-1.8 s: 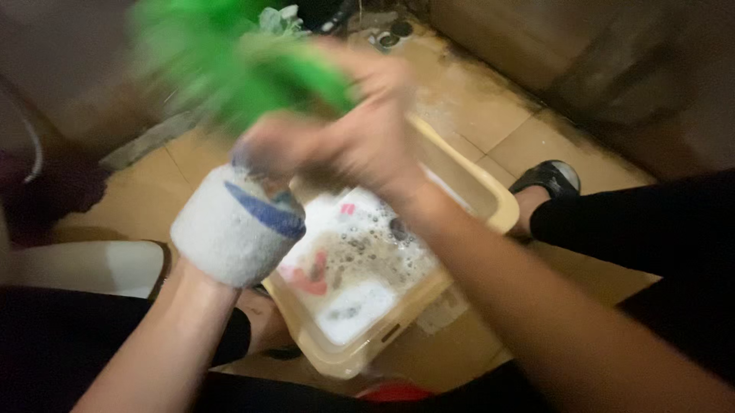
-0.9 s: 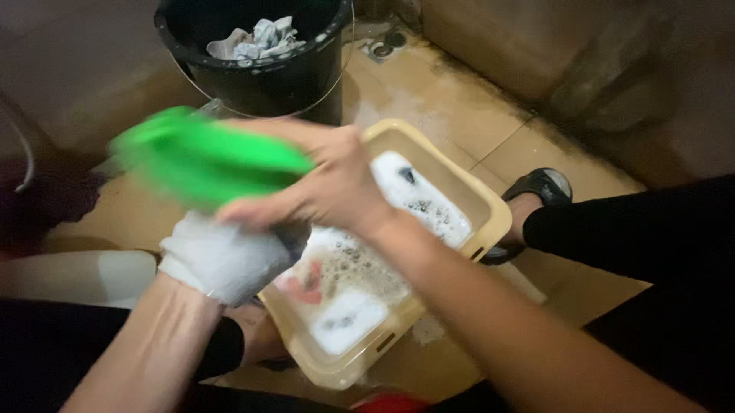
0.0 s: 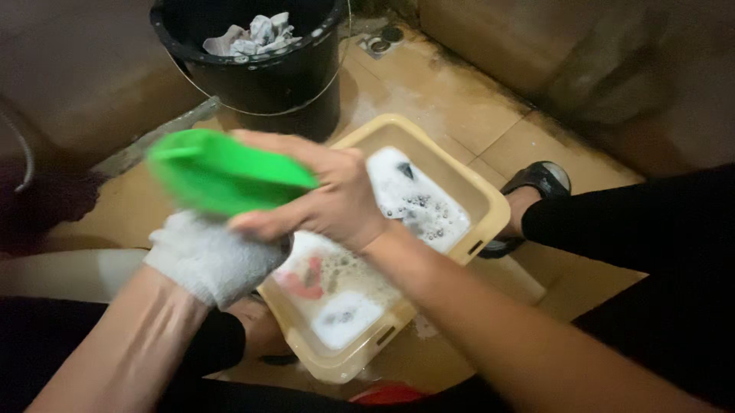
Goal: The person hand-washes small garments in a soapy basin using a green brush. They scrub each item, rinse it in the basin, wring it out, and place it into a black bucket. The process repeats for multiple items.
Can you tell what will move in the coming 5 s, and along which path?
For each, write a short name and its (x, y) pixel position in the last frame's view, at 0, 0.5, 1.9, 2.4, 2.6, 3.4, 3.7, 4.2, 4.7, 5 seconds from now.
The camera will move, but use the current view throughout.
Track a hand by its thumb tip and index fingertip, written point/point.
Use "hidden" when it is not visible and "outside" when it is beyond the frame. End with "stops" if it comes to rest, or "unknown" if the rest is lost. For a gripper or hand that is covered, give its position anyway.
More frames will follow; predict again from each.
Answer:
green scrub brush: (230, 174) (275, 151) (265, 112) (325, 118) (194, 104) (307, 89) (290, 112) (280, 126) (370, 94) (233, 153)
white sock with blue heel and toe: (218, 255) (206, 230) (251, 185) (268, 189) (252, 207) (273, 182) (257, 191) (287, 196) (271, 150) (252, 214)
left hand: (286, 208)/(285, 200) (282, 194)/(294, 186) (303, 195)/(293, 190) (288, 215)/(315, 175) (156, 183)/(184, 129) (313, 172)/(312, 158) (297, 148)/(323, 159) (274, 127)/(301, 122) (313, 149)/(316, 162) (286, 212)/(305, 187)
right hand: (246, 225)/(244, 142) (274, 199)/(280, 136) (260, 145)/(269, 106) (297, 140)/(308, 107) (212, 167)/(234, 134) (289, 114)/(304, 63) (281, 147)/(288, 92) (246, 155)/(259, 94) (348, 102)/(354, 99) (245, 185)/(244, 142)

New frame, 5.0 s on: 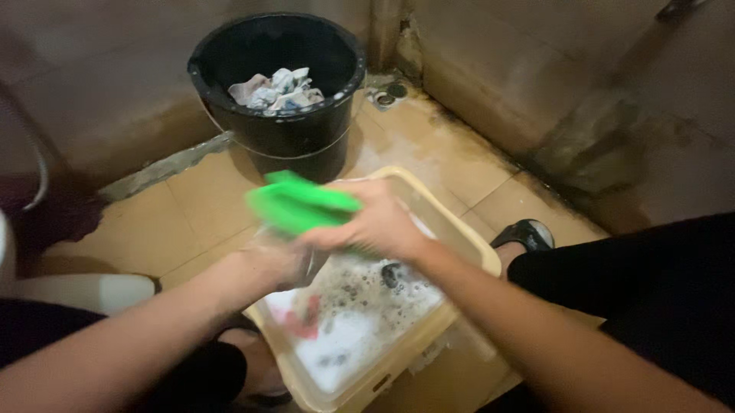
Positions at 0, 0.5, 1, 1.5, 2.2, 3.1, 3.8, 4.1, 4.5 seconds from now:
green scrub brush: (301, 206) (348, 187) (414, 163) (260, 170) (332, 210) (266, 186) (394, 178) (263, 189) (272, 142)
white sock with blue heel and toe: (296, 255) (342, 244) (305, 207) (308, 238) (280, 190) (269, 150) (271, 198) (272, 257) (266, 243)
left hand: (327, 255)/(345, 233) (354, 271)/(363, 254) (295, 166)/(343, 168) (313, 169)/(326, 171) (297, 158)/(300, 169) (272, 161)/(292, 168) (237, 158)/(267, 155) (224, 165)/(270, 163) (235, 181)/(279, 179)
right hand: (311, 237)/(308, 196) (345, 208)/(349, 188) (417, 146)/(413, 169) (284, 205)/(291, 145) (331, 246)/(335, 184) (273, 234)/(284, 155) (380, 177)/(390, 151) (298, 206)/(303, 143) (275, 197)/(290, 137)

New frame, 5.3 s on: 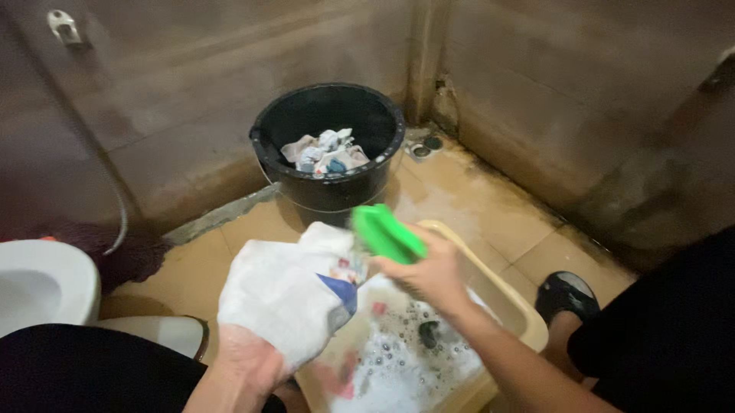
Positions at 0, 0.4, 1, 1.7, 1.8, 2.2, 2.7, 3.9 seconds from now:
green scrub brush: (387, 236) (314, 271) (354, 244) (383, 245) (364, 285) (387, 230) (293, 223) (381, 249)
white sock with blue heel and toe: (289, 293) (271, 293) (280, 275) (291, 266) (287, 269) (312, 272) (301, 301) (295, 285)
left hand: (325, 274)/(325, 266) (297, 253)/(307, 246) (280, 249)/(290, 234) (267, 224)/(289, 222) (280, 221)/(299, 226) (315, 232)/(346, 233) (295, 246)/(317, 250) (296, 245)/(310, 253)
right hand: (372, 263)/(386, 224) (328, 300)/(336, 232) (346, 284)/(352, 223) (381, 218)/(368, 226) (368, 218)/(352, 237) (396, 209)/(383, 228) (290, 268)/(324, 249) (355, 266)/(368, 255)

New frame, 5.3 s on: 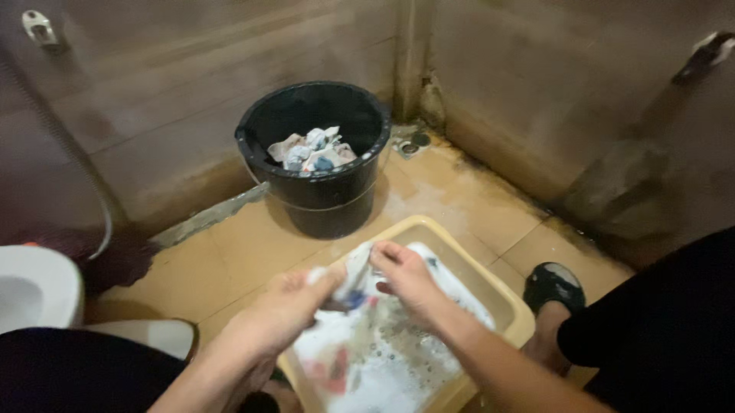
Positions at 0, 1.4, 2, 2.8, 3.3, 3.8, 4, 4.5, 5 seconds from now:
white sock with blue heel and toe: (345, 281) (333, 213) (311, 139) hidden hidden hidden hidden hidden hidden
pink and white sock: (328, 371) (328, 371) (328, 371) (341, 373) (349, 374) (355, 339) (360, 327) (385, 325) (368, 316)
left hand: (339, 271)/(342, 286) (353, 198)/(348, 220) (353, 269)/(354, 264) (352, 354)/(340, 333) (355, 365)/(353, 374) (368, 296)/(377, 321) (376, 274)/(383, 295) (359, 284)/(351, 278) (363, 282)/(359, 285)
right hand: (369, 252)/(362, 252) (384, 294)/(385, 303) (386, 336)/(389, 322) (390, 342)/(396, 330) (371, 378)/(367, 353) (370, 300)/(367, 314) (380, 269)/(354, 292) (388, 275)/(371, 290) (386, 274)/(369, 278)

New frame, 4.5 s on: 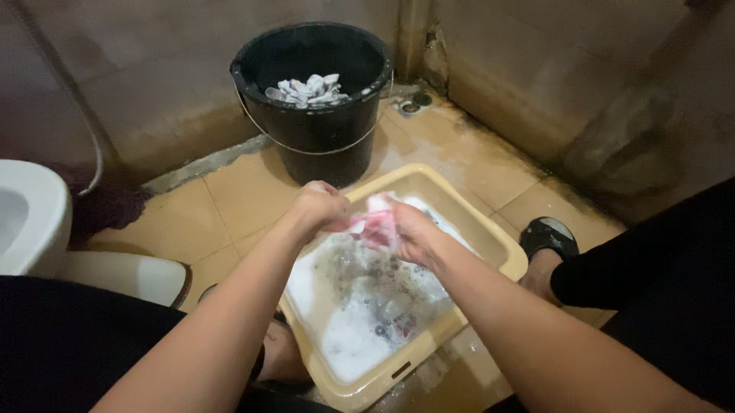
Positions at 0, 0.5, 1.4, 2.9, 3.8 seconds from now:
pink and white sock: (374, 226) (357, 210) (333, 152) hidden (360, 201)
left hand: (349, 206)/(341, 200) (353, 195)/(349, 200) (303, 75)/(309, 95) (330, 174)/(337, 194) (368, 172)/(374, 183)
right hand: (380, 196)/(362, 211) (377, 196)/(360, 199) (351, 167)/(343, 196) (279, 154)/(298, 183) (369, 154)/(370, 168)

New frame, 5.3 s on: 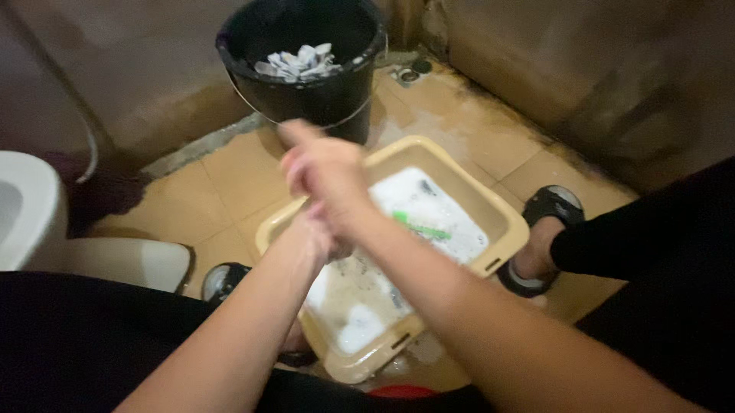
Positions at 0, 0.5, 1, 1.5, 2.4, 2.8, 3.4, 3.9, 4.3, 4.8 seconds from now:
pink and white sock: (310, 195) (323, 205) (334, 213) (290, 33) (281, 48) (277, 55) stops
pale grey-white sock: hidden hidden hidden hidden hidden (354, 301) (355, 201) (364, 188) (348, 194) (362, 178)
left hand: (318, 178)/(326, 181) (321, 165)/(316, 177) (311, 170)/(305, 194) (324, 153)/(320, 158) (354, 307)/(352, 306) (348, 293)/(348, 303) (351, 176)/(357, 185) (350, 151)/(362, 172) (351, 171)/(361, 176) (353, 168)/(370, 160)
right hand: (297, 142)/(297, 169) (309, 174)/(316, 156) (354, 174)/(341, 188) (372, 282)/(377, 294) (399, 264)/(402, 253) (341, 279)/(347, 283) (359, 180)/(347, 194) (383, 144)/(386, 169) (344, 172)/(347, 183) (383, 158)/(366, 160)

